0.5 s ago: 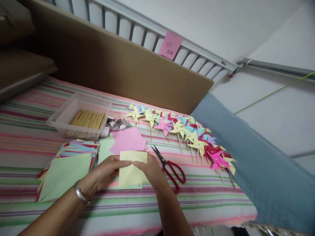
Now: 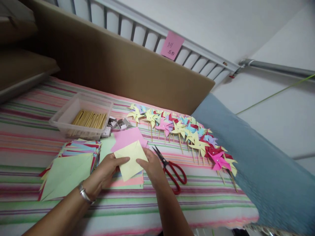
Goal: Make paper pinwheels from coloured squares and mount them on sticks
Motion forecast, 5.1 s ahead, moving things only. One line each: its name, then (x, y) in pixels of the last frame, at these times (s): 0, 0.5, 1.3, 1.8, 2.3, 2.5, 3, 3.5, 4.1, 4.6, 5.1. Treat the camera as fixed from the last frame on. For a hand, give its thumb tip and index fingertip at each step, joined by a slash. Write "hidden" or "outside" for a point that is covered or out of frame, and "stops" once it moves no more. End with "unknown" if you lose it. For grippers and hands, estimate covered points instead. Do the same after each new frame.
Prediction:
yellow paper pinwheel square: (131, 160) (124, 152) (125, 151) (128, 155) (129, 155) (128, 156) (131, 163) (134, 162) (132, 161) (121, 151) (126, 155)
left hand: (132, 158)/(134, 155) (126, 151)/(126, 151) (127, 153)/(127, 155) (130, 156)/(127, 160) (131, 157)/(131, 159) (131, 159)/(130, 157) (131, 163)/(133, 157) (135, 163)/(137, 159) (133, 159)/(136, 158) (122, 151)/(123, 150) (128, 158)/(127, 158)
right hand: (136, 160)/(136, 149) (135, 162)/(127, 156) (126, 164)/(124, 167) (131, 159)/(131, 162) (132, 159)/(132, 162) (132, 160)/(132, 162) (133, 161)/(136, 149) (135, 161)/(137, 150) (133, 159)/(135, 149) (135, 164)/(126, 158) (131, 164)/(128, 165)

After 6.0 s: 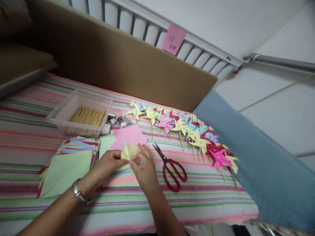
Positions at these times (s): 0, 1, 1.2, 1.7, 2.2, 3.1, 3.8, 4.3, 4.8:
yellow paper pinwheel square: (128, 155) (135, 163) (136, 160) (131, 160) (119, 150) (125, 157) (126, 158) (130, 166) (135, 162)
left hand: (130, 160)/(129, 162) (132, 161)/(132, 157) (134, 161)/(134, 157) (131, 157)/(132, 159) (120, 148)/(115, 152) (129, 157)/(127, 158) (131, 160)/(130, 159) (131, 170)/(133, 171) (133, 162)/(132, 157)
right hand: (132, 161)/(132, 160) (136, 163)/(136, 148) (138, 158)/(140, 146) (133, 156)/(136, 146) (135, 165)/(128, 156) (131, 161)/(130, 163) (132, 162)/(131, 164) (135, 167)/(131, 150) (137, 163)/(136, 150)

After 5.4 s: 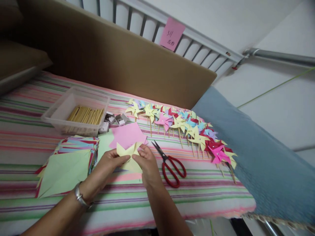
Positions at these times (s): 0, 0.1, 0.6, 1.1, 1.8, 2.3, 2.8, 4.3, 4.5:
yellow paper pinwheel square: (130, 157) (130, 157) (127, 158) (116, 148) (123, 155) (124, 156) (124, 155) (122, 150) (123, 151)
left hand: (132, 156)/(134, 152) (132, 157)/(135, 152) (131, 155)/(130, 156) (119, 148)/(114, 150) (128, 156)/(127, 156) (129, 158)/(128, 157) (127, 154)/(125, 155) (125, 150)/(121, 156) (126, 150)/(122, 155)
right hand: (132, 155)/(137, 145) (132, 155)/(137, 145) (129, 155)/(133, 147) (133, 159)/(127, 153) (129, 159)/(129, 160) (130, 158)/(129, 160) (134, 155)/(133, 154) (125, 157)/(122, 162) (125, 156)/(122, 162)

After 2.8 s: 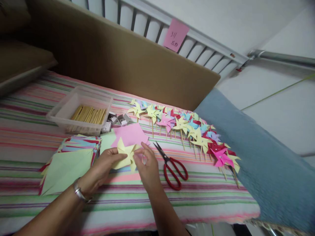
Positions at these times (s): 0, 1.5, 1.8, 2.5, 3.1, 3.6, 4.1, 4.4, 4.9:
yellow paper pinwheel square: (127, 155) (125, 150) (125, 151) (122, 149) (126, 152) (131, 158) (135, 159) (132, 158) (131, 158)
left hand: (129, 154)/(127, 156) (128, 150)/(123, 156) (128, 150)/(125, 155) (124, 150)/(118, 154) (128, 152)/(127, 154) (134, 158)/(134, 158) (127, 150)/(128, 146) (134, 158)/(133, 158) (132, 158)/(132, 158)
right hand: (136, 156)/(135, 154) (127, 157)/(124, 163) (127, 156)/(124, 163) (122, 160)/(120, 161) (141, 153)/(143, 149) (132, 158)/(132, 159) (136, 157)/(139, 160) (133, 157)/(134, 161) (132, 159)/(132, 164)

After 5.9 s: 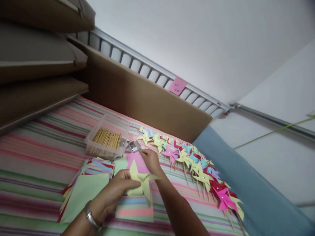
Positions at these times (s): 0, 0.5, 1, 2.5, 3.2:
yellow paper pinwheel square: (140, 182) (134, 173) (132, 167) (141, 176) (142, 176)
small metal pin: hidden hidden (139, 149) (143, 178) (143, 177)
left hand: (143, 184)/(148, 178) (134, 177)/(139, 173) (135, 168)/(137, 168) (148, 176)/(145, 174) (146, 176)/(143, 178)
right hand: (141, 153)/(139, 153) (129, 142)/(132, 140) (141, 151)/(139, 152) (145, 180)/(144, 180) (145, 179)/(144, 180)

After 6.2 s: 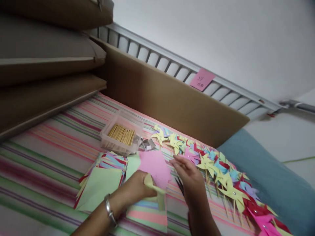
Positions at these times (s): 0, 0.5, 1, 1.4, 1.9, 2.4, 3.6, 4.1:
yellow paper pinwheel square: (156, 191) (153, 199) (147, 193) (153, 186) (166, 197) (161, 192) (160, 190) (161, 192)
thin wooden stick: hidden hidden hidden (171, 177) (167, 184) (162, 184) stops
left hand: (158, 195)/(157, 194) (153, 203)/(156, 201) (147, 196)/(148, 194) (156, 189)/(154, 190) (162, 192)/(163, 192) (157, 185)/(161, 187) stops
right hand: (173, 162)/(173, 157) (120, 141)/(119, 143) (123, 126)/(122, 129) (172, 180)/(173, 180) (169, 188)/(170, 192) (166, 192)/(165, 188) (166, 193)/(163, 188) (167, 196)/(161, 183)

